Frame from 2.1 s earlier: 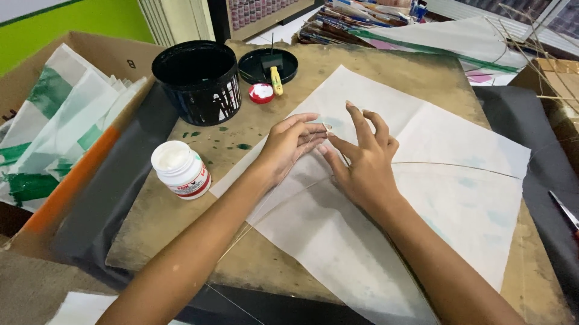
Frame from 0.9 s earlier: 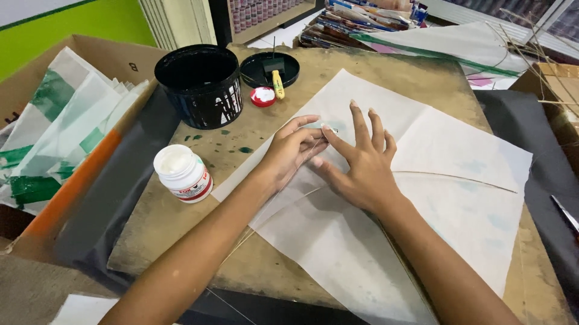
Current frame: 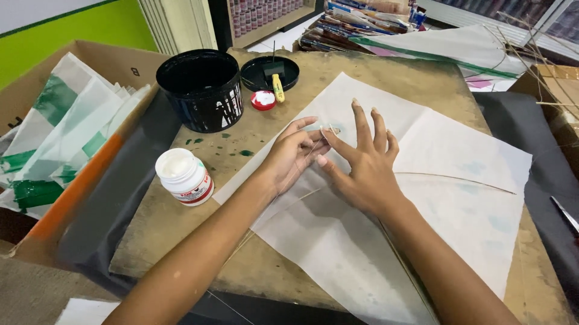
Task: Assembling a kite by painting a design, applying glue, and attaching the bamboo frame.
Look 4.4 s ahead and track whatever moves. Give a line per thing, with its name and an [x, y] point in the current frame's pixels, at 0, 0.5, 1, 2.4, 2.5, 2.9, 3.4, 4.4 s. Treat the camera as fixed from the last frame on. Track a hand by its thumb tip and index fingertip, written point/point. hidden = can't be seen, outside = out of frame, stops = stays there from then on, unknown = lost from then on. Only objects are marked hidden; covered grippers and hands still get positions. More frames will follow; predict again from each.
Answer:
left hand: [313, 143]/[317, 119] [312, 144]/[317, 119] [314, 143]/[319, 118] [327, 146]/[334, 129] [330, 145]/[336, 129] [326, 141]/[326, 119] [325, 140]/[323, 116] [321, 139]/[318, 110]
right hand: [318, 159]/[321, 134] [321, 155]/[335, 124] [318, 160]/[323, 129] [317, 161]/[339, 124] [315, 162]/[338, 125] [319, 159]/[339, 133] [320, 165]/[338, 123] [324, 158]/[339, 140]

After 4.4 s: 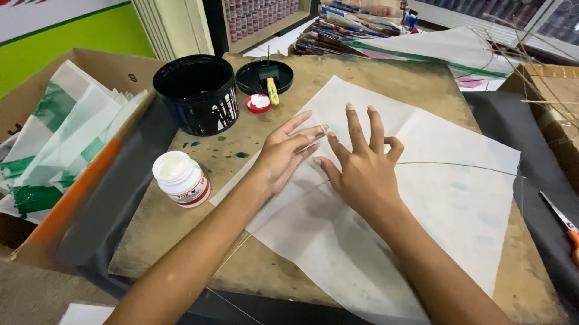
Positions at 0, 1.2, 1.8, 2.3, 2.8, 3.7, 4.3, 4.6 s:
bamboo kite frame: [353, 173] [346, 164] stops
left hand: [313, 140]/[310, 112] [306, 131]/[300, 106] [305, 129]/[300, 104] [305, 129]/[300, 105] [308, 132]/[303, 108] stops
right hand: [316, 158]/[331, 141] [316, 165]/[335, 148] [315, 164]/[328, 143] [321, 161]/[330, 139] [325, 161]/[339, 145] [327, 162]/[342, 154] stops

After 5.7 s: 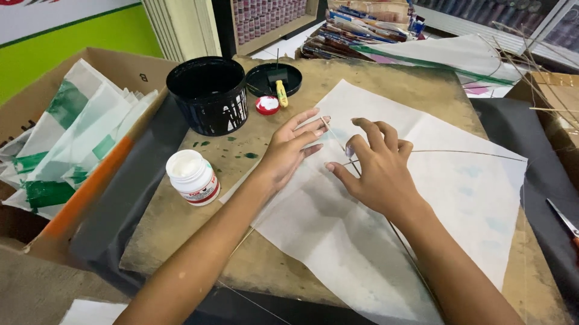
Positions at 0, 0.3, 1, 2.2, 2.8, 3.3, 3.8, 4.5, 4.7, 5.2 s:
right hand: [332, 164]/[350, 155] [328, 164]/[351, 151] [332, 162]/[346, 135] [336, 163]/[355, 145] [337, 164]/[345, 147] [336, 163]/[344, 136] [342, 162]/[345, 146] [339, 181]/[347, 142] [326, 185]/[333, 150] [338, 188]/[340, 142]

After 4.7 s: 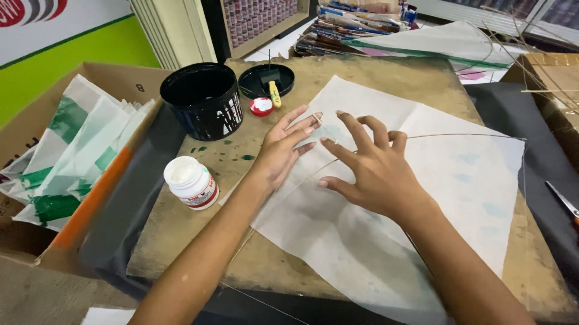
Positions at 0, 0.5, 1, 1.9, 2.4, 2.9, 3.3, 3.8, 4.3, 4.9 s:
bamboo kite frame: [349, 154] [348, 155] [349, 155] [349, 155] [361, 146] [395, 140] [391, 144] [378, 148] [379, 153] [383, 136]
left hand: [312, 132]/[305, 106] [310, 129]/[307, 107] [310, 129]/[307, 106] [312, 128]/[307, 106] [330, 120]/[316, 87] [310, 111]/[321, 104] [319, 107]/[320, 103] [342, 131]/[321, 109] [335, 115]/[322, 106] [342, 106]/[332, 80]
right hand: [319, 182]/[325, 147] [331, 184]/[331, 138] [341, 176]/[341, 152] [365, 177]/[356, 152] [371, 178]/[364, 119] [408, 168]/[405, 103] [403, 169]/[399, 111] [379, 155]/[377, 118] [380, 160]/[386, 121] [383, 144]/[394, 96]

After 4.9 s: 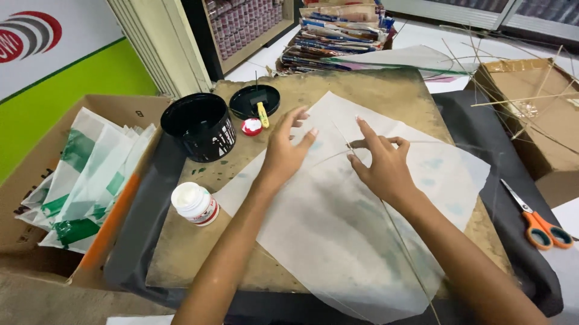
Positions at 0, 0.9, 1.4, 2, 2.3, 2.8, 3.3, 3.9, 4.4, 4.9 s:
bamboo kite frame: [353, 151] [350, 152] [338, 147] [338, 152] [332, 157] [324, 158] stops
left hand: [315, 130]/[305, 109] [317, 164]/[321, 164] [308, 159]/[314, 159] [312, 164]/[313, 146] [325, 177]/[329, 161] [147, 156]/[158, 140] [164, 173]/[183, 162] [168, 175]/[181, 164] [154, 175]/[175, 163] [156, 177]/[186, 163]
right hand: [353, 158]/[358, 119] [360, 187]/[349, 160] [362, 204]/[356, 196] [352, 186]/[350, 155] [355, 120]/[372, 90] [219, 168]/[202, 152] [198, 189]/[192, 188] [201, 190]/[199, 193] [191, 201]/[171, 190] [201, 208]/[195, 200]

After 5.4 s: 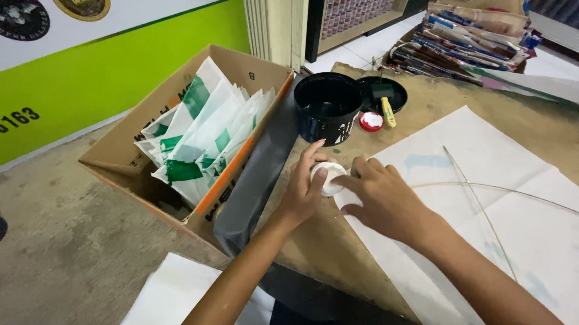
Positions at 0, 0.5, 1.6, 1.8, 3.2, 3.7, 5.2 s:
bamboo kite frame: [469, 184] [469, 184] [482, 191] [470, 187] [468, 164] [478, 172] [481, 132]
left hand: [323, 167]/[326, 142] [322, 167]/[319, 139] [457, 212]/[464, 190] [474, 209]/[479, 197] [482, 162]/[492, 168] [492, 168]/[500, 172] [511, 179]/[517, 177]
right hand: [344, 211]/[339, 185] [343, 213]/[337, 186] [500, 250]/[513, 209] [513, 248]/[519, 208] [505, 286]/[517, 250] [501, 239]/[526, 194] [547, 243]/[560, 203]

